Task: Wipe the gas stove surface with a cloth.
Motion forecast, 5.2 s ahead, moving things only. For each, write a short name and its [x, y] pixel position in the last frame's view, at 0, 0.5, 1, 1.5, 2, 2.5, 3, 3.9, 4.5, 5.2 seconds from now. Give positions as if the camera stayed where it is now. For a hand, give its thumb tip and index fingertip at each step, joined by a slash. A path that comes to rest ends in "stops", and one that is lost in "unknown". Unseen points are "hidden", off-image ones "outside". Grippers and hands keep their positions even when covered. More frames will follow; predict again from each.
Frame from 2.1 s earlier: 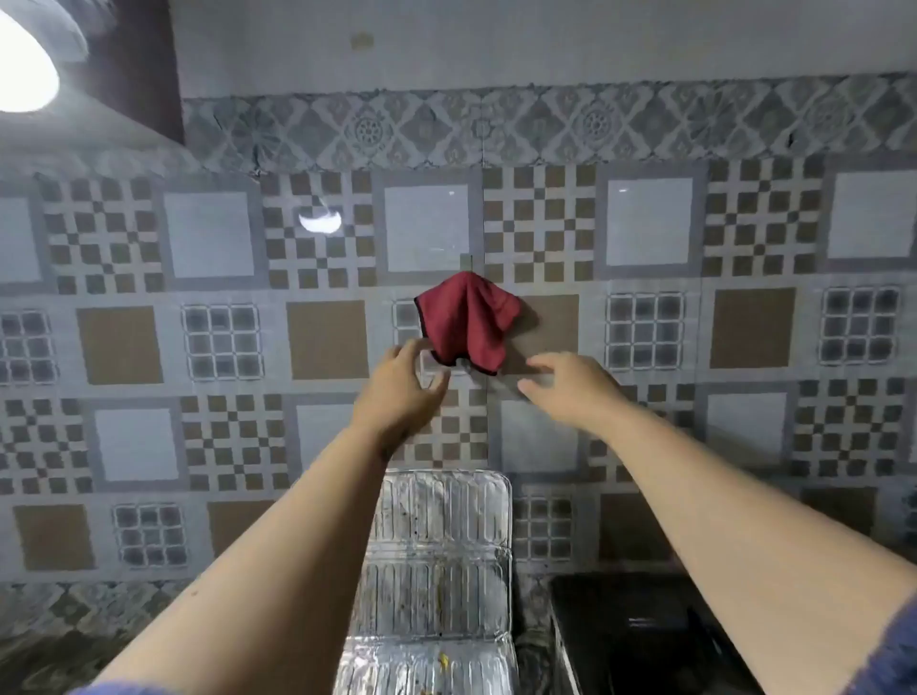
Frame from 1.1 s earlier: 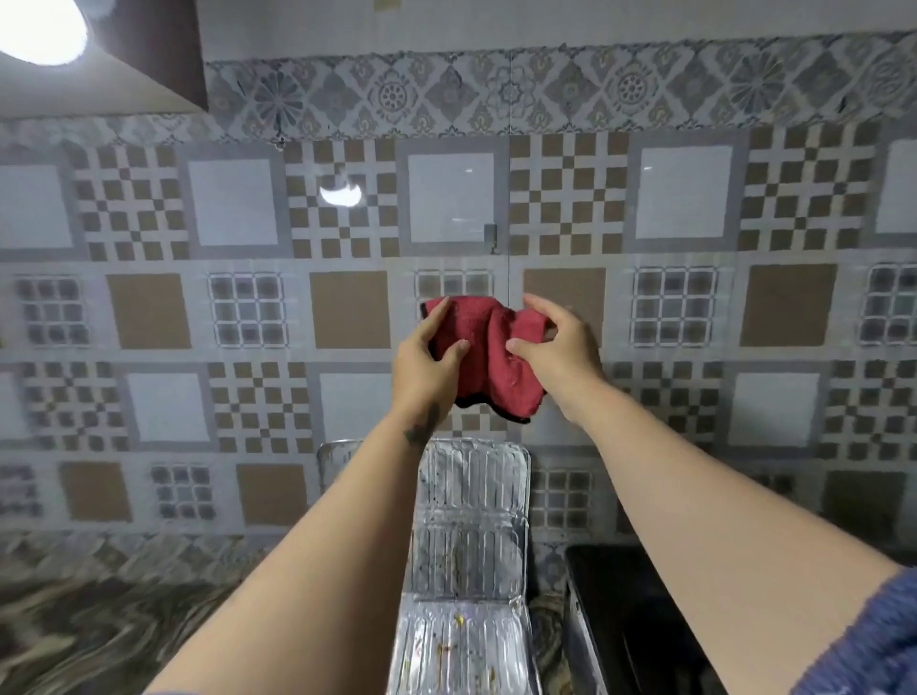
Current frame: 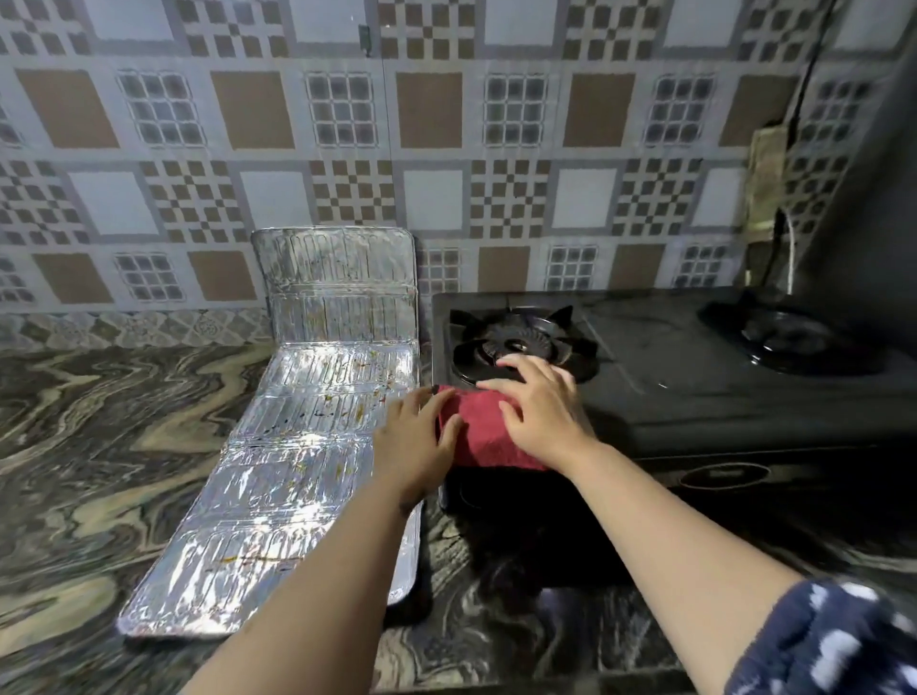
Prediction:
red cloth with black trim: [483, 428] [516, 419] [570, 420] [653, 413] [711, 393] [861, 420] outside [841, 415] [690, 351] [655, 311]
left hand: [460, 414]/[450, 385] [452, 416]/[456, 394] [479, 408]/[484, 397] [559, 392]/[565, 385] [635, 381]/[634, 379] [788, 384]/[795, 381] [835, 375]/[844, 374] [743, 364]/[741, 369] [636, 313]/[640, 311] [608, 293]/[615, 295]
right hand: [500, 401]/[478, 380] [474, 423]/[465, 396] [529, 406]/[516, 385] [605, 405]/[587, 383] [657, 386]/[648, 361] [808, 393]/[806, 372] [871, 378]/[898, 362] [775, 393]/[789, 369] [639, 349]/[649, 326] [618, 307]/[642, 295]

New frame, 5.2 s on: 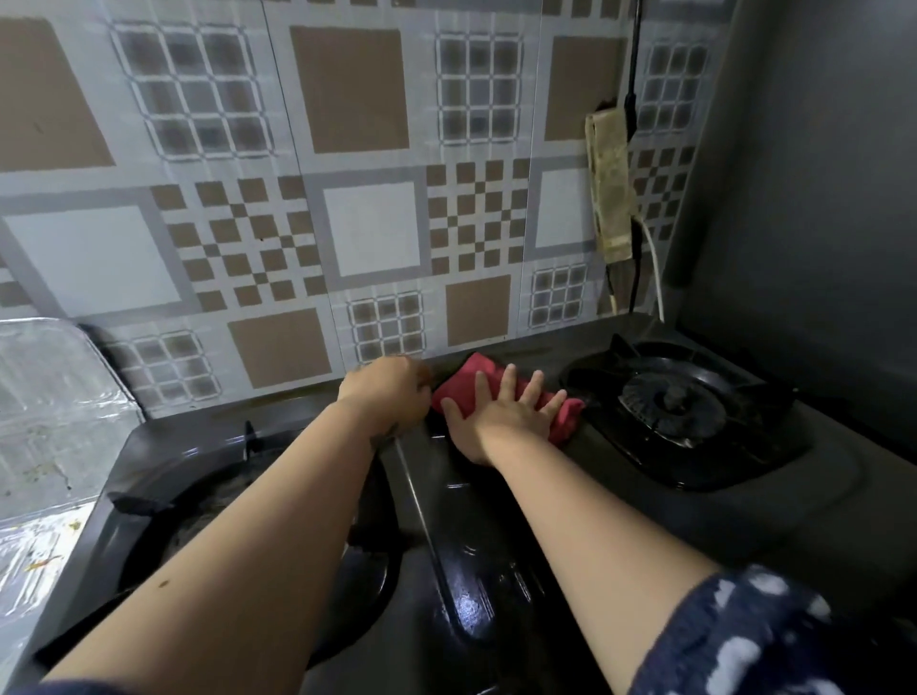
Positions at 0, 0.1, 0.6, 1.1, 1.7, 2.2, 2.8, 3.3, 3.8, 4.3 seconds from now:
red cloth with black trim: [499, 400] [496, 386] [490, 357] [513, 339] [620, 326] [484, 358] [463, 466] [497, 586] [485, 563] [445, 417]
left hand: [423, 385]/[439, 379] [423, 383]/[440, 374] [434, 358]/[440, 344] [465, 349]/[470, 332] [463, 340]/[468, 320] [400, 366]/[402, 348] [369, 439]/[381, 409] [298, 625]/[312, 541] [232, 656]/[267, 568] [207, 471]/[213, 435]
right hand: [446, 401]/[483, 367] [443, 389]/[476, 356] [451, 372]/[460, 338] [502, 337]/[517, 320] [553, 319]/[577, 311] [440, 366]/[444, 343] [404, 501]/[398, 455] [409, 644]/[404, 557] [404, 575]/[419, 503] [380, 447]/[386, 401]

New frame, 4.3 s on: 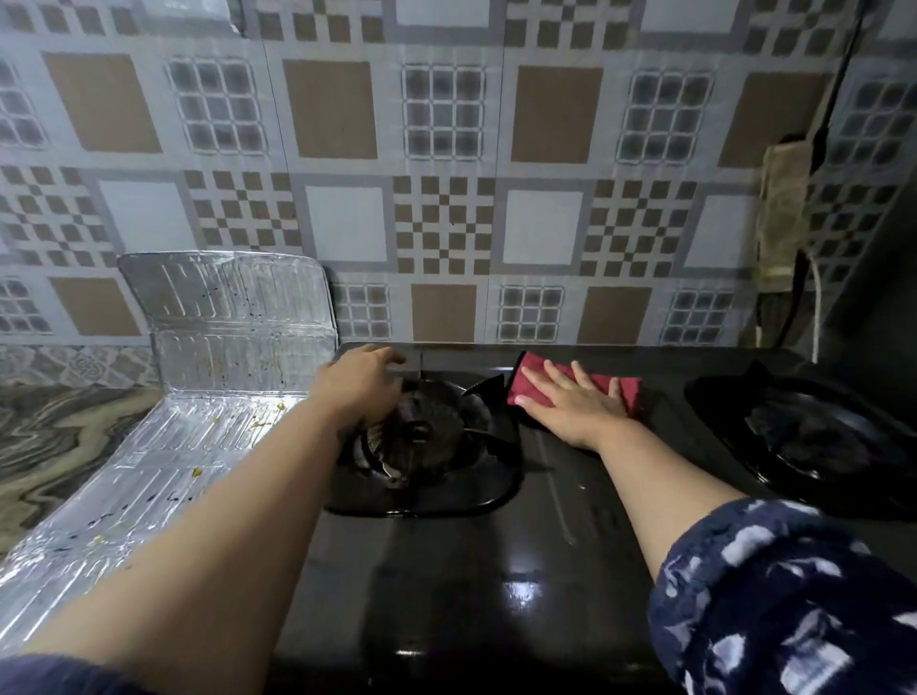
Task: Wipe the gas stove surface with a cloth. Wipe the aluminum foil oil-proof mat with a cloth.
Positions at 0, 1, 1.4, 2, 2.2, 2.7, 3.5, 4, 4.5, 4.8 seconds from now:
red cloth with black trim: [573, 388] [370, 347] [373, 349] [541, 369] [579, 421] [520, 586] [203, 574] outside outside outside
aluminum foil oil-proof mat: [179, 459] [179, 459] [179, 459] [179, 459] [179, 459] [179, 459] [179, 459] [179, 459] [186, 518] [187, 510]
left hand: [400, 375]/[404, 354] [327, 346]/[325, 346] [348, 343]/[343, 343] [424, 385]/[417, 379] [414, 438]/[411, 423] [267, 587]/[280, 550] outside outside outside outside
right hand: [516, 397]/[524, 366] [351, 364]/[344, 337] [376, 368]/[351, 358] [507, 377]/[498, 362] [530, 427]/[531, 399] [433, 602]/[447, 532] [93, 624]/[115, 553] outside outside outside

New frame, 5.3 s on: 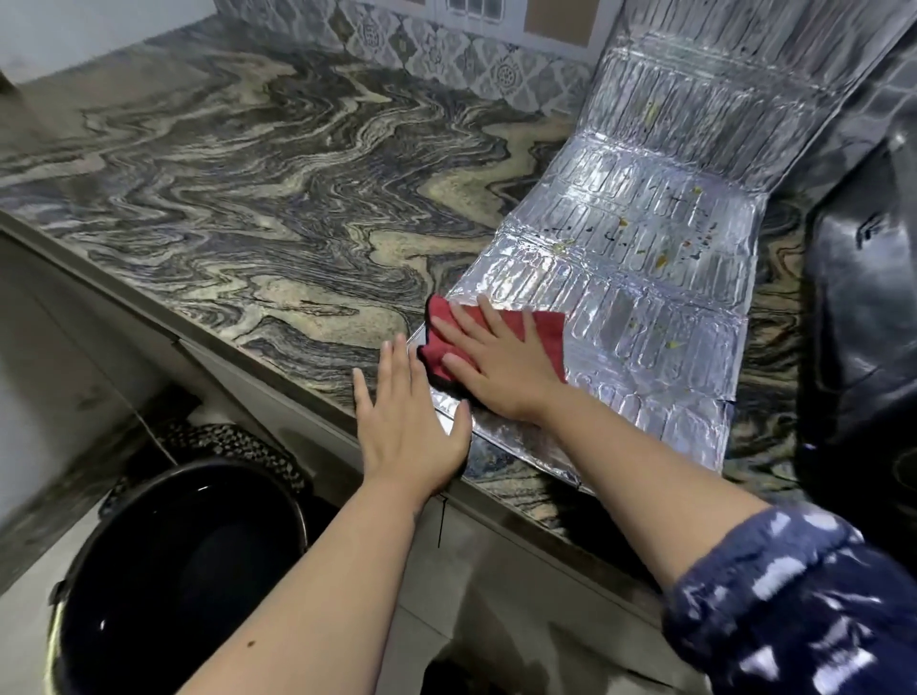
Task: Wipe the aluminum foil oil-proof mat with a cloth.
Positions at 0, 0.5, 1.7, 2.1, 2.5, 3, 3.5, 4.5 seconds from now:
red cloth with black trim: [493, 344] [542, 268] [583, 290] [554, 318] [545, 364] [676, 396] [599, 434] [534, 339]
aluminum foil oil-proof mat: [633, 251] [638, 242] [645, 329] [632, 328] [627, 342] [593, 343] [536, 347] [527, 378]
left hand: [462, 395]/[408, 342] [462, 391]/[411, 330] [494, 371]/[479, 319] [460, 382]/[450, 330] [460, 385]/[453, 333] [459, 382]/[448, 335] [473, 348]/[439, 308] [462, 345]/[440, 301]
right hand: [443, 355]/[435, 313] [493, 261]/[498, 234] [540, 286]/[547, 257] [514, 323]/[513, 281] [499, 365]/[502, 323] [620, 386]/[632, 345] [546, 453]/[548, 390] [489, 347]/[473, 315]

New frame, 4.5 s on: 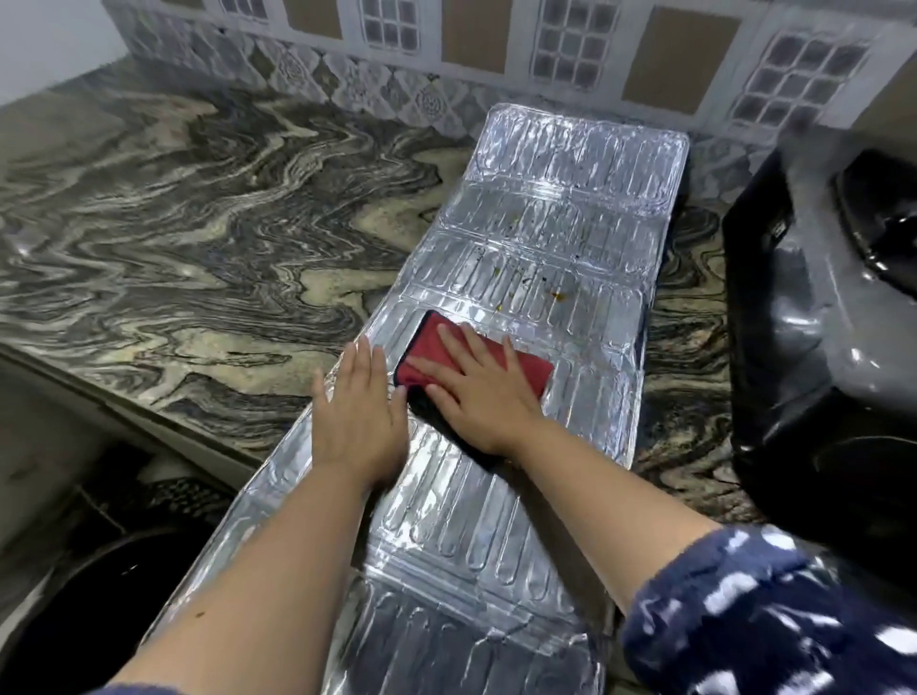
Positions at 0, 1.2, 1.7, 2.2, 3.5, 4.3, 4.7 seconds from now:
red cloth with black trim: [473, 368] [450, 360] [492, 291] [545, 366] [537, 396] [464, 298] [576, 312]
aluminum foil oil-proof mat: [480, 401] [476, 474] [454, 459] [454, 485] [419, 539] [408, 529] [418, 543]
left hand: [400, 382]/[375, 339] [373, 352]/[363, 315] [376, 357]/[359, 316] [375, 359]/[367, 319] [381, 379]/[362, 335] [407, 340]/[377, 296] [406, 339]/[375, 296]
right hand: [428, 382]/[410, 350] [408, 368]/[416, 318] [454, 289]/[466, 257] [503, 364]/[515, 322] [484, 398]/[483, 353] [415, 297]/[434, 260] [533, 295]/[556, 265]

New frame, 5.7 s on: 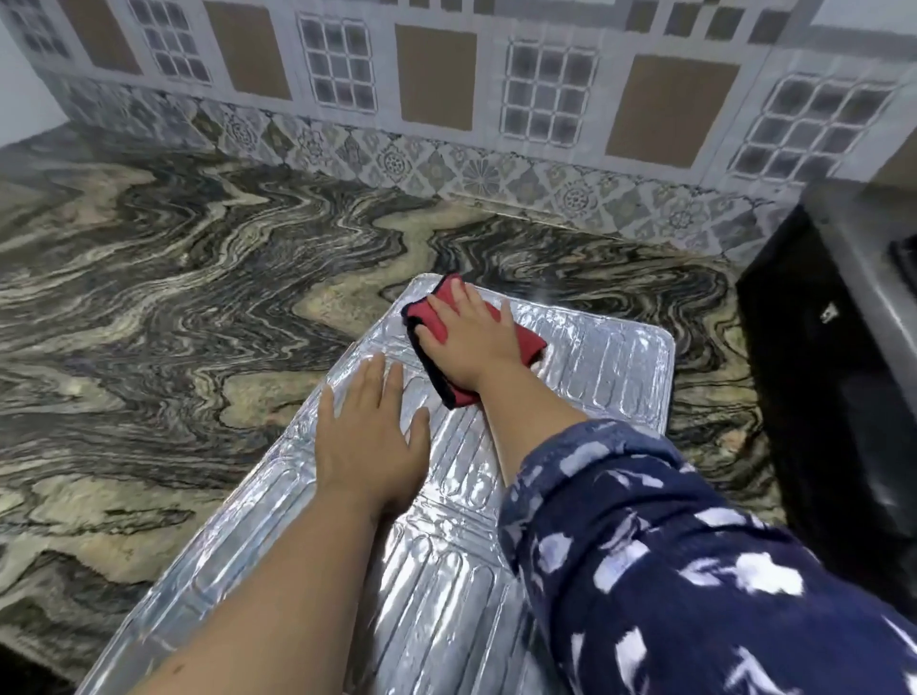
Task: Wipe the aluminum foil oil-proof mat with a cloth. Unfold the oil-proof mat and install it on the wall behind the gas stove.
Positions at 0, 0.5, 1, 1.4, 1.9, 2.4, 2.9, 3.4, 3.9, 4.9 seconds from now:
red cloth with black trim: [467, 338] [611, 414] [568, 564] [568, 502] [525, 589] [514, 512] [534, 521] [665, 238] outside outside
aluminum foil oil-proof mat: [415, 631] outside outside outside outside [371, 668] [341, 623] stops
left hand: [420, 402]/[394, 350] [421, 404]/[393, 356] [426, 401]/[393, 351] [377, 505]/[382, 441] [374, 494]/[382, 438] [408, 435]/[411, 399] [497, 496]/[529, 452] [624, 212]/[653, 146] outside outside
right hand: [421, 326]/[433, 291] [551, 396]/[570, 355] [489, 544]/[511, 469] [499, 486]/[519, 424] [448, 626]/[439, 523] [545, 495]/[557, 436] [563, 507]/[542, 483] [731, 200]/[698, 179] outside outside

